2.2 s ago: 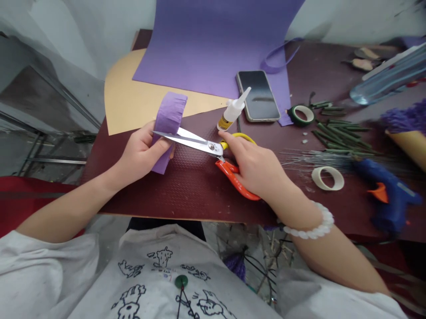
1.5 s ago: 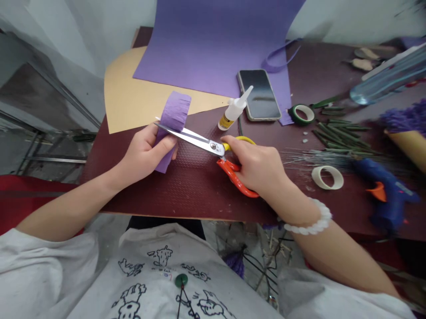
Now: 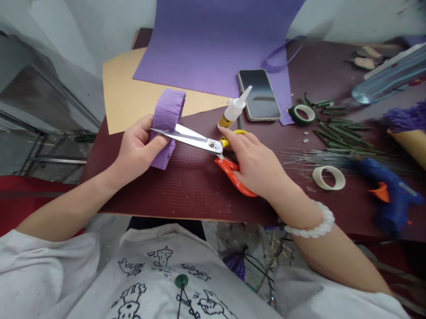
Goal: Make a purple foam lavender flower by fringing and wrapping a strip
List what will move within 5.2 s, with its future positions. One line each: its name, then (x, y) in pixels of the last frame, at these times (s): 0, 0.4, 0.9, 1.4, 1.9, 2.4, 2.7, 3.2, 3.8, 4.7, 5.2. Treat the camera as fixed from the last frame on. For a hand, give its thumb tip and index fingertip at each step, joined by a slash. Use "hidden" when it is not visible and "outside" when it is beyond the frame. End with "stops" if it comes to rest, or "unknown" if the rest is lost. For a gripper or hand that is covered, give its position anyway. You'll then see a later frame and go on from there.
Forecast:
left hand: (172, 135)/(169, 133) (177, 138)/(174, 134) (177, 141)/(175, 142) (172, 136)/(172, 137) (179, 136)/(175, 136) (174, 137)/(173, 139) (176, 139)/(170, 147) (174, 131)/(171, 138) (175, 132)/(173, 139) (177, 139)/(172, 151) (172, 135)/(178, 134)
right hand: (220, 159)/(219, 130) (222, 160)/(219, 138) (223, 162)/(220, 146) (219, 160)/(218, 130) (223, 159)/(218, 138) (222, 160)/(221, 146) (222, 161)/(221, 148) (220, 160)/(218, 138) (219, 161)/(219, 135) (227, 161)/(222, 150) (220, 160)/(218, 135)

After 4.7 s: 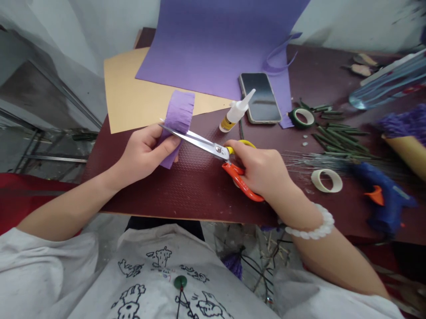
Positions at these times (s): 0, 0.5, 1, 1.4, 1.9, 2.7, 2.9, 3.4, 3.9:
left hand: (181, 139)/(175, 152) (176, 136)/(181, 135) (183, 141)/(182, 140) (180, 142)/(183, 139) (179, 139)/(178, 151) (183, 150)/(181, 148) (183, 151)/(183, 149) (184, 151)/(180, 155) (180, 136)/(179, 143)
right hand: (228, 162)/(223, 151) (221, 161)/(219, 136) (223, 160)/(221, 140) (225, 158)/(222, 142) (220, 160)/(218, 133) (221, 161)/(219, 135) (222, 161)/(219, 136) (225, 161)/(222, 144) (217, 163)/(218, 137)

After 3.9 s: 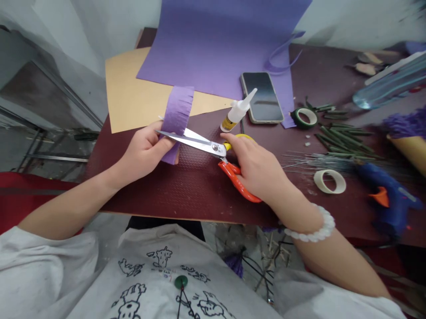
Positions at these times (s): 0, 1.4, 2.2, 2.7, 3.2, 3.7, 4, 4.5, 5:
left hand: (181, 135)/(180, 143) (182, 134)/(178, 136) (181, 141)/(181, 138) (180, 141)/(181, 138) (179, 139)/(182, 141) (180, 142)/(180, 141) (180, 145)/(180, 144) (179, 136)/(175, 140) (176, 135)/(180, 136)
right hand: (218, 163)/(219, 137) (222, 162)/(220, 135) (226, 163)/(222, 140) (225, 161)/(224, 146) (224, 160)/(221, 133) (225, 160)/(221, 136) (227, 160)/(222, 144) (225, 160)/(222, 133) (225, 160)/(222, 136)

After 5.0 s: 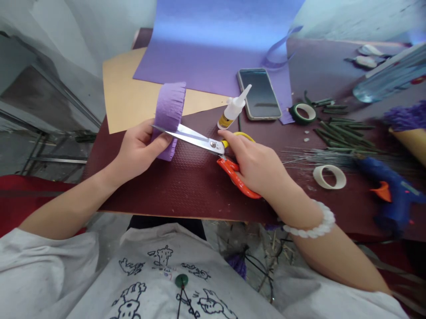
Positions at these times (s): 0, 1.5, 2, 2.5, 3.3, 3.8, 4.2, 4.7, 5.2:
left hand: (171, 135)/(175, 135) (172, 129)/(168, 135) (174, 134)/(170, 138) (176, 138)/(169, 147) (173, 135)/(168, 145) (171, 132)/(165, 142) (171, 131)/(165, 142) (172, 134)/(169, 137) (170, 129)/(165, 140)
right hand: (222, 158)/(219, 134) (222, 158)/(218, 139) (223, 156)/(220, 143) (224, 156)/(224, 147) (224, 157)/(218, 140) (226, 158)/(220, 138) (224, 159)/(220, 142) (226, 155)/(225, 150) (225, 156)/(220, 138)

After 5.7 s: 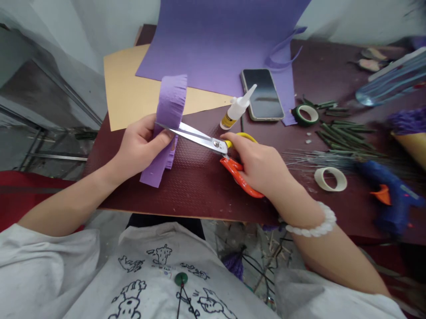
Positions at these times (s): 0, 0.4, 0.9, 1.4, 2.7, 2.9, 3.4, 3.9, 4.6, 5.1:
left hand: (179, 132)/(173, 135) (179, 131)/(170, 137) (175, 128)/(169, 134) (175, 128)/(168, 136) (180, 137)/(179, 131) (181, 134)/(178, 132) (179, 132)/(175, 132) (180, 136)/(177, 134) (174, 132)/(172, 131) (171, 138)/(171, 132)
right hand: (225, 159)/(222, 140) (224, 155)/(224, 143) (224, 158)/(220, 141) (226, 156)/(226, 148) (228, 158)/(223, 139) (226, 159)/(223, 140) (227, 158)/(223, 141) (228, 160)/(227, 153) (228, 161)/(224, 143) (232, 162)/(225, 149)

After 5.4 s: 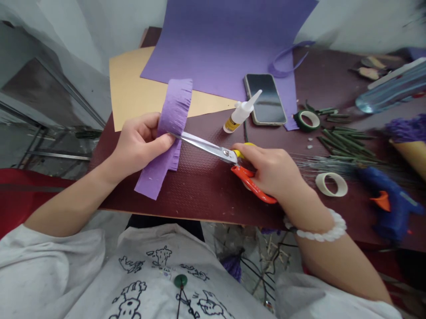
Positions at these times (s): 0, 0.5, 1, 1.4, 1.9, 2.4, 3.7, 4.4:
purple fringed foam strip: (172, 121) (169, 119) (164, 113) (170, 114) (171, 115) (172, 116) (165, 109) (169, 110)
scissors with orange and yellow handles: (228, 154) (231, 154) (236, 146) (231, 151) stops
left hand: (177, 140)/(178, 135) (174, 134)/(171, 134) (163, 113)/(156, 131) (170, 121)/(159, 137) (172, 120)/(160, 136) (174, 122)/(160, 137) (165, 114)/(149, 132) (167, 117)/(159, 129)
right hand: (237, 164)/(230, 153) (237, 164)/(232, 155) (242, 161)/(234, 141) (240, 164)/(231, 151) (241, 164)/(232, 151) (240, 163)/(231, 152) (240, 165)/(229, 148) (239, 165)/(230, 144)

